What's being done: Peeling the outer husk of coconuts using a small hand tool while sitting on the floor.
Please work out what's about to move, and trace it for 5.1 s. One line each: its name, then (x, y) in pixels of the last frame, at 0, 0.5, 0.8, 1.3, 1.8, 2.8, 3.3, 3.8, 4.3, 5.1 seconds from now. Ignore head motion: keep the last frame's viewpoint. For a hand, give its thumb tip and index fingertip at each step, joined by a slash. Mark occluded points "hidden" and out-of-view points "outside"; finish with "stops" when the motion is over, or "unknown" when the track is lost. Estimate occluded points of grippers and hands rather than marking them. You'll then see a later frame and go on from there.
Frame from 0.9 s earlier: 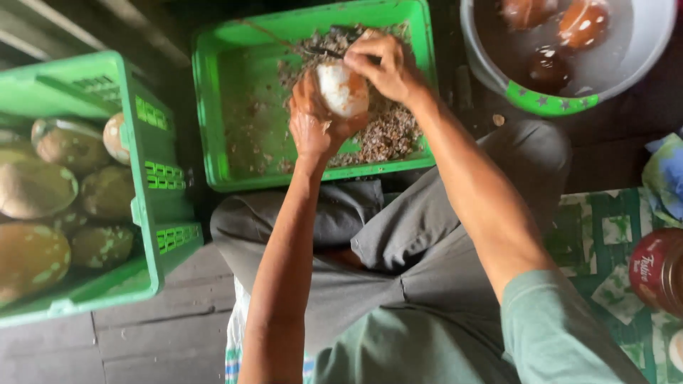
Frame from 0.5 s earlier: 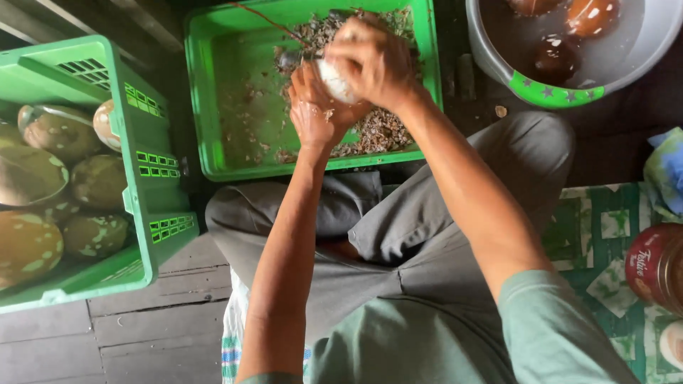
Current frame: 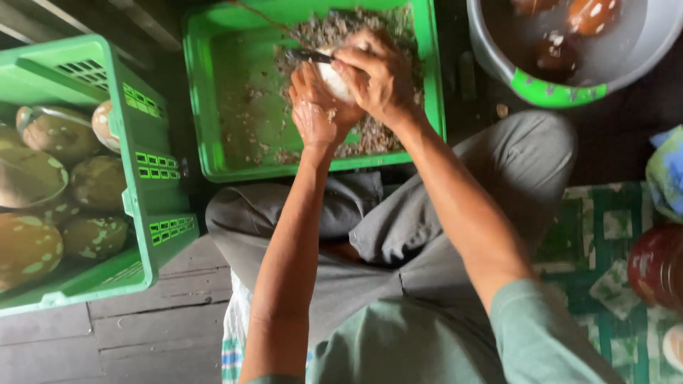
small black hand peeler: (321, 58) (348, 41) (362, 51) (334, 39) (368, 46) (300, 89) (343, 40) (331, 62) (348, 43) (351, 34)
left hand: (362, 95)/(315, 62) (347, 102)/(307, 57) (365, 100)/(306, 53) (366, 104)/(312, 54) (351, 104)/(297, 54) (339, 96)/(311, 47) (356, 108)/(307, 57) (353, 94)/(306, 46) (355, 113)/(331, 43) (354, 106)/(320, 43)
right hand: (334, 58)/(337, 56) (356, 59)/(357, 53) (362, 61)/(357, 51) (334, 47)/(335, 47) (363, 54)/(362, 53) (322, 84)/(320, 79) (342, 42)/(345, 56) (343, 70)/(344, 68) (346, 51)/(348, 54) (360, 49)/(355, 46)

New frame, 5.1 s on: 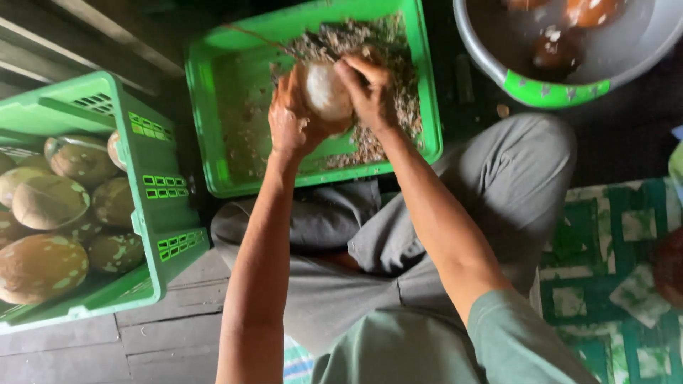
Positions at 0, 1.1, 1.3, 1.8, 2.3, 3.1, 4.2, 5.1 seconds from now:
small black hand peeler: (328, 52) (307, 77) (311, 69) (313, 72) (316, 70) (348, 55) (332, 78) (359, 67)
left hand: (342, 118)/(301, 63) (338, 123)/(308, 76) (338, 129)/(295, 68) (338, 129)/(295, 69) (339, 126)/(296, 71) (337, 115)/(289, 70) (354, 117)/(295, 75) (345, 114)/(299, 63)
right hand: (336, 65)/(334, 62) (316, 84)/(319, 87) (324, 79)/(323, 82) (324, 83)/(320, 84) (326, 84)/(326, 86) (347, 63)/(349, 76) (341, 96)/(340, 86) (363, 83)/(357, 81)

